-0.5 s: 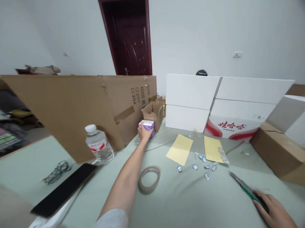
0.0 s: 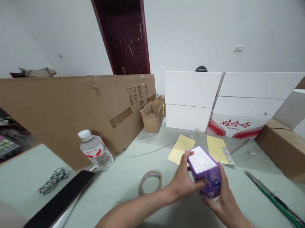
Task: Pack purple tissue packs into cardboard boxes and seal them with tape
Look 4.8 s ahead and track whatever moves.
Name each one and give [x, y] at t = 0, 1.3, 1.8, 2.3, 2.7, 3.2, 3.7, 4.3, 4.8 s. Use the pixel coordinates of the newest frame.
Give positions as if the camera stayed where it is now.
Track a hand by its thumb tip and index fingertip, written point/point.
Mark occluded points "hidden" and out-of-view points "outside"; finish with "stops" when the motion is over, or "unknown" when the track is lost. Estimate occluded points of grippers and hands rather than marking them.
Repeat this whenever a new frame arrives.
purple tissue pack: [204, 171] [255, 194] [274, 198] [239, 198] [206, 198] [206, 198] hidden hidden hidden
brown cardboard box: [152, 116] [146, 131] [187, 143] [208, 195] [230, 200] [233, 208] [232, 201] [227, 201] [228, 202]
clear tape roll: [151, 184] [151, 184] [151, 184] [151, 184] [151, 184] [151, 184] [151, 184] [153, 183] [174, 173]
left hand: [204, 179]/[191, 151] [142, 140]/[135, 131] [159, 159]/[159, 161] [177, 210]/[190, 211] [176, 213]/[190, 212] outside/[198, 220] [192, 202]/[190, 186] [141, 200]/[152, 182] [178, 184]/[176, 180]
right hand: [205, 190]/[218, 163] [265, 202]/[263, 194] [290, 210]/[282, 204] unknown

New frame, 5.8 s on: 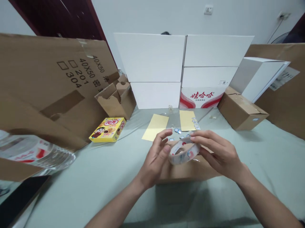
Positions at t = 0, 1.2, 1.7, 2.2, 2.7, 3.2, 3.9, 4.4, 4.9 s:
brown cardboard box: [188, 168] [188, 168] [188, 168] [182, 154] [174, 155] [182, 155] [184, 159] [184, 158] [194, 165]
clear tape roll: [184, 151] [179, 149] [180, 151] [162, 155] [148, 156] [165, 157] [170, 164] [174, 161] [183, 154]
left hand: [172, 145]/[175, 134] [173, 136]/[170, 150] [172, 137]/[170, 150] [163, 141]/[160, 149] [147, 142]/[143, 153] [159, 142]/[161, 142] [160, 148]/[167, 142] [164, 148]/[174, 143] [174, 139]/[176, 148]
right hand: [200, 145]/[190, 141] [201, 155]/[192, 152] [199, 153]/[195, 159] [217, 143]/[213, 139] [204, 159]/[201, 151] [211, 154]/[206, 153] [204, 134]/[205, 137] [175, 134]/[177, 135] [212, 149]/[205, 134]

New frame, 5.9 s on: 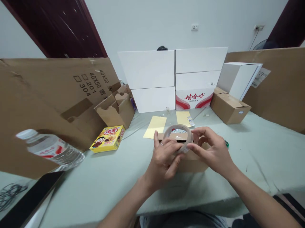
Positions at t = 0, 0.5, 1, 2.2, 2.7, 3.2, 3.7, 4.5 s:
clear tape roll: [178, 139] [181, 150] [181, 156] [180, 159] [179, 146] [177, 136] [175, 132] [178, 135]
left hand: [181, 154]/[185, 150] [184, 163]/[187, 159] [188, 173]/[193, 171] [184, 176]/[194, 173] [182, 161]/[188, 159] [179, 149]/[184, 147] [176, 142]/[179, 142] [174, 137]/[176, 143]
right hand: [187, 144]/[191, 135] [198, 153]/[194, 151] [203, 157]/[197, 160] [200, 161]/[194, 160] [195, 148]/[190, 146] [193, 137]/[188, 137] [188, 132]/[185, 132] [188, 134]/[179, 128]

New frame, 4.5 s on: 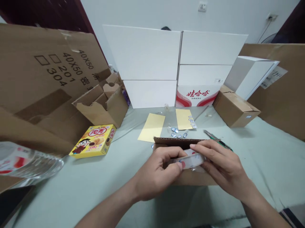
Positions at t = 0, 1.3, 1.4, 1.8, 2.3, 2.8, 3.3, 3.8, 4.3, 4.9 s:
brown cardboard box: [187, 165] [187, 165] [187, 165] [187, 165] [185, 166] [185, 168] [185, 168] [184, 169] [182, 174] [182, 174]
clear tape roll: [188, 160] [185, 164] [186, 156] [175, 145] [183, 152] [188, 150] [187, 150] [184, 146] [177, 149] [184, 150]
left hand: [185, 166]/[186, 172] [175, 146]/[175, 158] [164, 139]/[169, 143] [177, 151]/[184, 160] [175, 169]/[174, 173] [183, 166]/[179, 171] [183, 160]/[181, 169] [180, 157]/[183, 162] [183, 152]/[189, 159] [170, 148]/[174, 144]
right hand: [202, 157]/[189, 149] [198, 177]/[193, 171] [200, 173]/[200, 172] [193, 169]/[190, 160] [195, 167]/[192, 159] [197, 163]/[191, 158] [197, 162]/[192, 158] [197, 162]/[193, 152] [190, 158]/[185, 152] [196, 160]/[192, 154]

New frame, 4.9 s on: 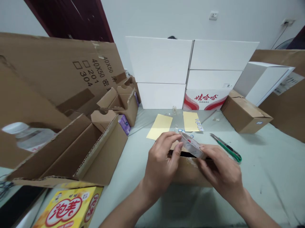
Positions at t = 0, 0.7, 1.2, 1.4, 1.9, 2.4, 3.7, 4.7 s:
brown cardboard box: [190, 167] [190, 167] [196, 165] [195, 164] [197, 162] [195, 162] [194, 162] [192, 164]
clear tape roll: [192, 146] [209, 152] [219, 173] [213, 165] [213, 159] [212, 162] [217, 157] [211, 155]
green utility knife: [227, 148] [227, 148] [227, 148] [227, 148] [227, 148] [227, 148] [228, 132] [209, 148]
left hand: [179, 143]/[183, 139] [182, 147]/[185, 151] [182, 152]/[183, 155] [180, 149]/[182, 153] [186, 150]/[186, 155] [185, 150]/[184, 151] [207, 153]/[209, 143] [197, 146]/[203, 144]
right hand: [203, 157]/[199, 151] [214, 167]/[209, 165] [221, 170]/[216, 159] [227, 169]/[219, 154] [218, 160]/[206, 151] [208, 157]/[198, 158] [228, 137]/[224, 130] [217, 143]/[206, 143]

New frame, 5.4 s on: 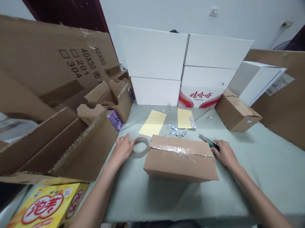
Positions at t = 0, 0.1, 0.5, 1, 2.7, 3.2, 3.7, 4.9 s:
brown cardboard box: [181, 158] [181, 158] [176, 168] [166, 163] hidden [253, 131] [212, 125] [212, 125]
green utility knife: [210, 142] [211, 145] [215, 148] stops
yellow snack box: [47, 206] [47, 206] [47, 206] [47, 206] [47, 206] outside outside hidden
left hand: [137, 138]/[136, 137] [146, 140]/[143, 129] [167, 185]/[189, 151] [140, 164]/[156, 129] unknown
right hand: [213, 147]/[211, 143] [211, 148]/[208, 142] [201, 154]/[195, 153] [182, 130]/[183, 127] unknown

